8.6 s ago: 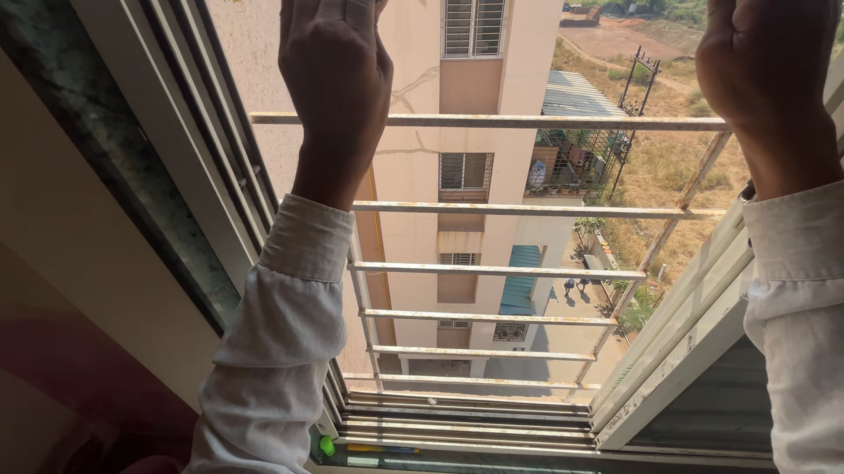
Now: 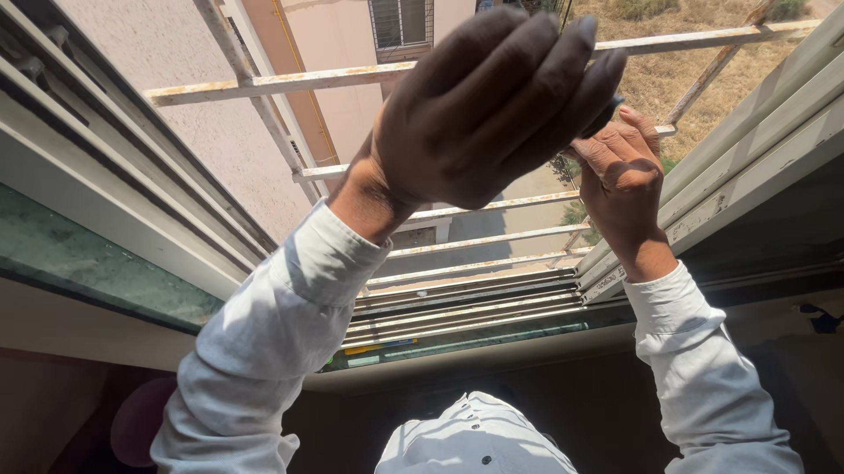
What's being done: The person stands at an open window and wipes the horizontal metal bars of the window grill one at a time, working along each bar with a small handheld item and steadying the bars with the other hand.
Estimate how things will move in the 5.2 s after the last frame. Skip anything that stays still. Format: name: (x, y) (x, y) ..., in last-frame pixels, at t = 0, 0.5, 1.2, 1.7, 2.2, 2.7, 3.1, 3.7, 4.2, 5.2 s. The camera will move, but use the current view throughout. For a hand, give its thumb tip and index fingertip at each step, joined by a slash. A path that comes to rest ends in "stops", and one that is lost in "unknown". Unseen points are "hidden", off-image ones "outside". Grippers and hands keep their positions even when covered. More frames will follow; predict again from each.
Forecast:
small dark sandpaper piece: (604, 116) (540, 138) (500, 152) (484, 162) (384, 171) (384, 173) (378, 173) (370, 173) stops
small dark sandpaper piece: hidden hidden hidden (565, 141) (458, 159) (561, 142) (569, 142) (568, 144) hidden hidden
left hand: (605, 74)/(661, 23) (447, 155)/(459, 129) (489, 169)/(482, 155) (488, 163)/(462, 160) (397, 172)/(368, 175) (406, 170)/(367, 176) (505, 150)/(500, 155) (375, 149)/(353, 174) (382, 141)/(360, 171) (379, 143)/(361, 171)
right hand: (580, 142)/(567, 132) (568, 149)/(561, 132) (563, 147)/(564, 132) (568, 148)/(567, 136) (465, 159)/(470, 152) (565, 142)/(558, 133) (585, 144)/(574, 133) (575, 145)/(573, 133) (394, 163)/(396, 160) (401, 163)/(400, 158)

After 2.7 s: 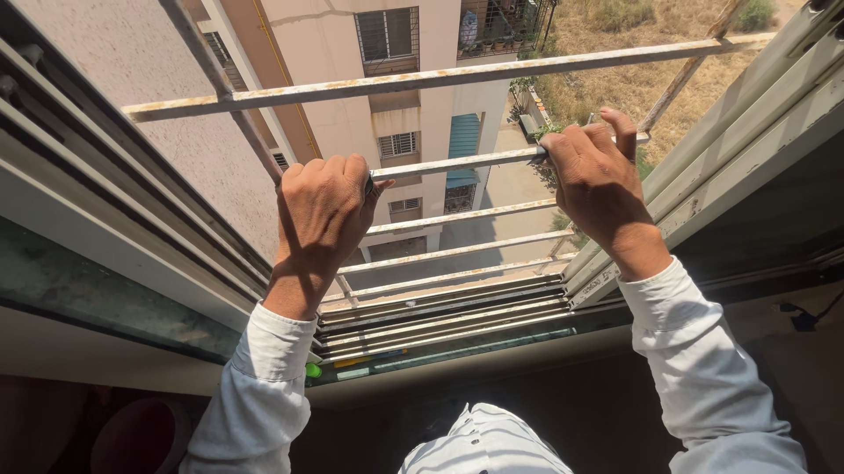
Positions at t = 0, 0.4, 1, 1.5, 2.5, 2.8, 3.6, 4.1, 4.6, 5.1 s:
small dark sandpaper piece: (542, 151) (550, 151) (548, 152) hidden hidden (539, 157) (540, 156) (541, 155) (542, 161) (534, 211)
left hand: (391, 181)/(352, 187) (488, 160)/(483, 165) (360, 161)/(338, 185) (366, 152)/(345, 183) (363, 154)/(345, 182) (365, 156)/(348, 181) (367, 154)/(347, 177) (377, 166)/(349, 175) (378, 173)/(350, 174) (365, 188)/(357, 145)
right hand: (546, 151)/(539, 142) (565, 153)/(554, 143) (556, 154)/(553, 142) (379, 174)/(380, 171) (386, 174)/(384, 169) (546, 152)/(540, 143) (396, 171)/(393, 162) (551, 149)/(535, 136) (548, 153)/(532, 133) (542, 211)/(524, 194)

